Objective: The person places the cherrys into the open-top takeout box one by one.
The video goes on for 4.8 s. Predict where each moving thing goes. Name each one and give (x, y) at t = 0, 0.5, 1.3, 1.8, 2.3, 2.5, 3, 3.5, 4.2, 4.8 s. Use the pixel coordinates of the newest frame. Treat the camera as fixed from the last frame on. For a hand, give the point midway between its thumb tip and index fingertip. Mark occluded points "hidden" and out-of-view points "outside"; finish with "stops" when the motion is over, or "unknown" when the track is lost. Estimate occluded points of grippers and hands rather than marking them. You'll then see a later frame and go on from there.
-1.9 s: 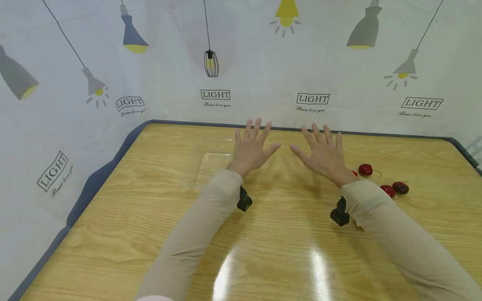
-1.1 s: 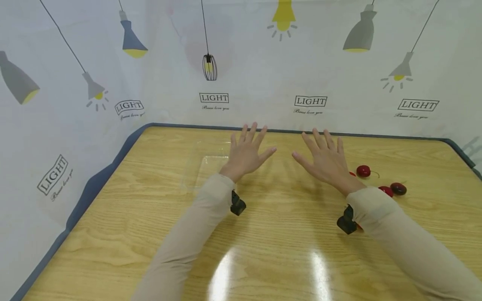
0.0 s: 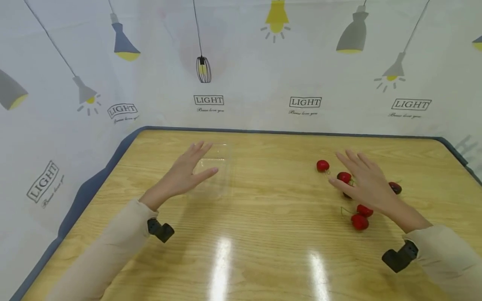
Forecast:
left hand: (215, 155) (191, 163) (186, 171) stops
right hand: (330, 167) (342, 184) (343, 190) (342, 199) (341, 204) (340, 205) (337, 209) (343, 206) (341, 209) (339, 211)

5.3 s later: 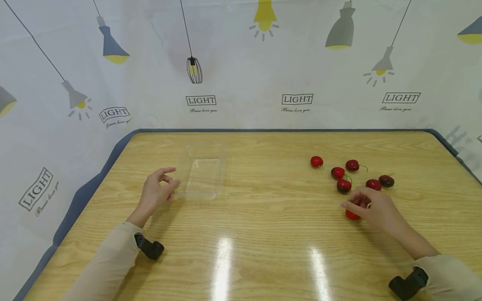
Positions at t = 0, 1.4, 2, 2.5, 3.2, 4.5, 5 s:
pair of red cherries: (355, 210) (340, 206) (333, 204) (319, 203) (293, 192) (247, 179) (226, 167)
right hand: (341, 201) (340, 191) (335, 189) (318, 186) (293, 175) (248, 161) (228, 150)

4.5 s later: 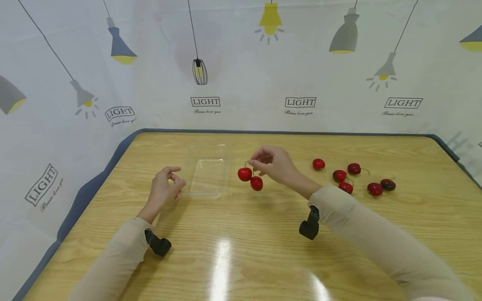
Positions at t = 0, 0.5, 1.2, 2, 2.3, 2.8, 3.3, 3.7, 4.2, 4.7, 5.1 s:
pair of red cherries: (251, 179) (230, 167) (216, 151) (212, 159) (205, 161) (202, 166) (203, 173) (205, 172) (207, 172) (209, 172) (215, 167)
right hand: (251, 162) (232, 151) (220, 136) (219, 146) (213, 148) (209, 154) (208, 159) (207, 158) (209, 157) (210, 154) (214, 151)

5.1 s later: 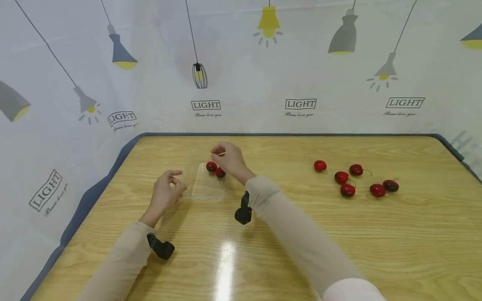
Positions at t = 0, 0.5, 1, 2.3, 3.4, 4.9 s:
right hand: (214, 154) (225, 157) (243, 166) (324, 163) (317, 172) (301, 171)

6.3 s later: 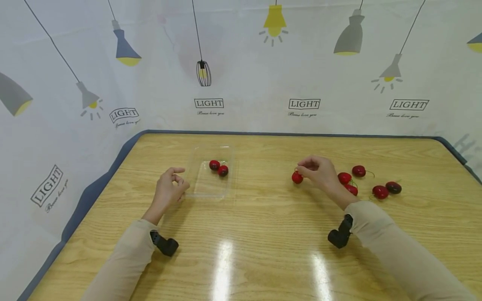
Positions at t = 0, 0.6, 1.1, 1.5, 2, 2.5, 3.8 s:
red cherry: (297, 177) (282, 170) (262, 168) (247, 165) (230, 163) (223, 165) (209, 167)
right hand: (296, 166) (281, 160) (261, 157) (246, 153) (228, 151) (222, 152) (209, 155)

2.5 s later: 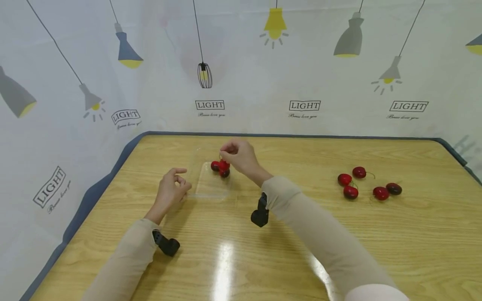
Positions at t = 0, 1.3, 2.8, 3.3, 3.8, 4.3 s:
red cherry: (224, 166) (210, 168) (204, 174) (204, 171) stops
right hand: (223, 153) (210, 156) (202, 165) (206, 162) (211, 156) (221, 162)

